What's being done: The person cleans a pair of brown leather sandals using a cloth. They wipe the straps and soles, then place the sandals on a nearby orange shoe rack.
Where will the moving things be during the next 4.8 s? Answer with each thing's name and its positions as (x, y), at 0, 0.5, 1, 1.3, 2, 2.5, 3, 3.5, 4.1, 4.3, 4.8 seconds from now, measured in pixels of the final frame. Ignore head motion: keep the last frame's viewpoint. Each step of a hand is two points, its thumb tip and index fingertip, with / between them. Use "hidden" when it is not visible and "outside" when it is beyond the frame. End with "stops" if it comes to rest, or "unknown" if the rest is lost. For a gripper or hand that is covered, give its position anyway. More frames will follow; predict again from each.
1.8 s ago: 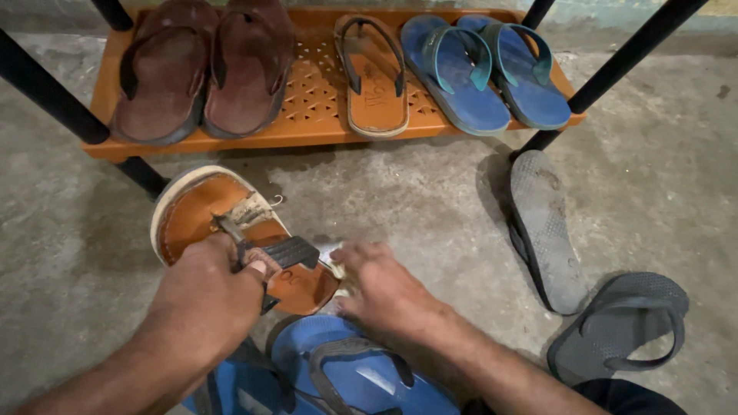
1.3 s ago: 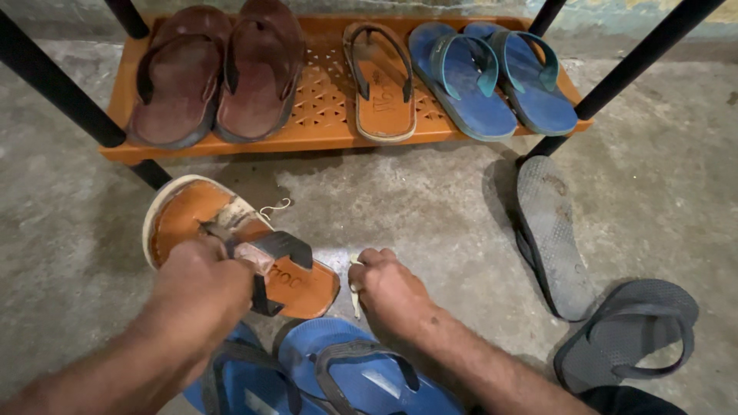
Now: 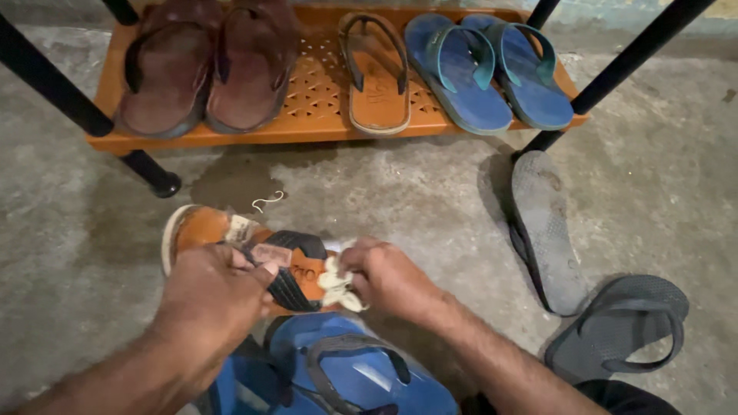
brown leather sandal with black straps: (261, 258) (265, 257) (265, 259) (265, 262) (250, 244) (257, 252) (274, 254) (271, 253) (261, 255) (262, 253) (268, 258)
cream cloth: (337, 285) (324, 287) (319, 282) (352, 278) (312, 248) (326, 256) (318, 264) (312, 270) (347, 259) (327, 275) (314, 265)
left hand: (276, 263)/(278, 276) (277, 276)/(271, 290) (275, 281)/(263, 293) (269, 277)/(259, 296) (262, 269)/(256, 272) (265, 277)/(264, 281) (290, 281)/(285, 292) (265, 291)/(258, 298) (260, 292)/(262, 291) (256, 294)/(257, 293) (267, 296)/(264, 301)
right hand: (356, 278)/(342, 272) (343, 298)/(323, 287) (338, 306)/(311, 293) (367, 289)/(355, 280) (322, 298)/(300, 275) (338, 282)/(322, 267) (324, 283)/(307, 244) (340, 301)/(308, 291) (368, 267)/(362, 244) (338, 299)/(324, 283) (331, 278)/(313, 241)

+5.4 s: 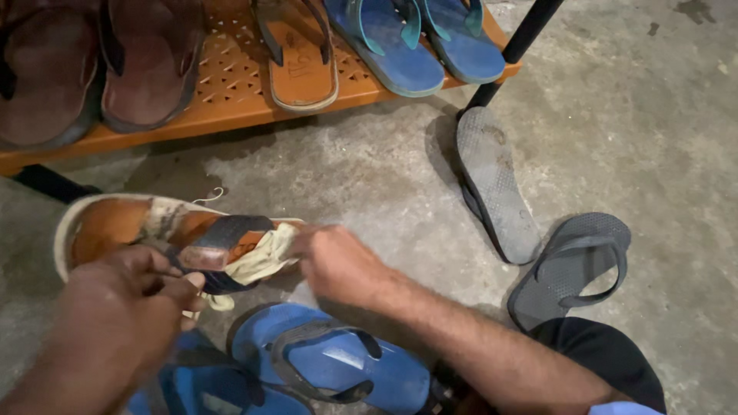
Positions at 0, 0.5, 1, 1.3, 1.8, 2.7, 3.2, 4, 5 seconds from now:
brown leather sandal with black straps: (187, 244) (186, 246) (196, 253) (195, 251) (182, 244) (228, 212) (229, 196) (233, 241) (136, 230)
cream cloth: (263, 256) (282, 233) (308, 235) (297, 226) (276, 264) (271, 239) (269, 231) (262, 287) (227, 318)
left hand: (196, 289)/(186, 300) (197, 275)/(198, 275) (195, 282)/(191, 291) (192, 283)/(197, 289) (193, 250)/(189, 281) (258, 256)/(229, 238) (250, 246)/(229, 222) (194, 255)/(159, 252) (147, 241)/(122, 249)
right hand: (313, 263)/(288, 256) (274, 302)/(261, 257) (310, 203)/(332, 216) (293, 229)/(306, 201) (279, 289)/(266, 249) (284, 252)/(255, 218) (293, 244)/(278, 210) (265, 262)/(255, 250) (237, 303)/(223, 264)

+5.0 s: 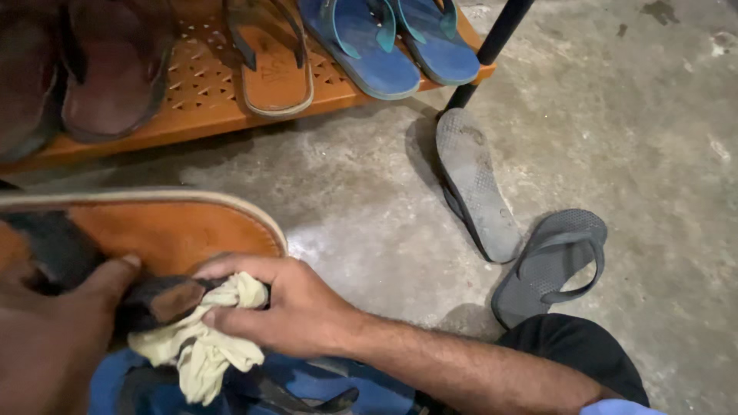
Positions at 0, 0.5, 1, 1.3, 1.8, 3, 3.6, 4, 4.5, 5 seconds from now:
brown leather sandal with black straps: (115, 251) (119, 251) (134, 246) (147, 257) (127, 248) (130, 251) (214, 280) (144, 263) (104, 272) (82, 264)
cream cloth: (208, 337) (251, 287) (227, 242) (227, 242) (264, 262) (265, 253) (250, 217) (274, 283) (260, 309) (259, 305)
left hand: (127, 261)/(101, 271) (133, 275)/(126, 294) (193, 294)/(148, 302) (226, 304)/(196, 310) (167, 264)/(160, 288) (172, 270)/(151, 284) (272, 340)/(243, 326) (199, 319)/(158, 324) (140, 295)/(135, 311) (126, 284)/(125, 304)
right hand: (217, 321)/(203, 281) (256, 273)/(255, 235) (239, 269)/(227, 218) (246, 281)/(222, 250) (265, 275)/(251, 249) (278, 258)/(269, 236) (271, 248)/(247, 221) (274, 269)/(269, 257) (274, 334)/(275, 281) (268, 293)/(270, 279)

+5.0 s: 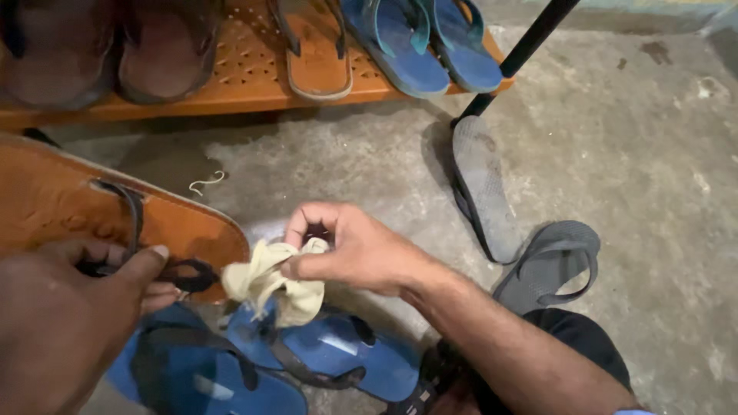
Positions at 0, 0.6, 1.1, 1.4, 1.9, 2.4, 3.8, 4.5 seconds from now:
brown leather sandal with black straps: (104, 226) (103, 212) (144, 223) (139, 232) (164, 232) (189, 227) (157, 225) (161, 259)
cream cloth: (279, 280) (259, 302) (254, 307) (252, 303) (256, 235) (252, 327) (243, 311) (254, 278)
left hand: (143, 250)/(139, 270) (161, 248)/(148, 266) (172, 264)/(151, 274) (176, 273)/(162, 285) (216, 283)/(209, 277) (212, 278)/(215, 282) (197, 305)/(192, 289) (219, 329)/(214, 283)
right hand: (289, 269)/(291, 256) (284, 302)/(279, 290) (268, 324)/(254, 296) (274, 301)/(255, 285) (263, 245)/(257, 222) (260, 321)/(249, 307) (251, 309)/(255, 299) (255, 291)/(272, 277)

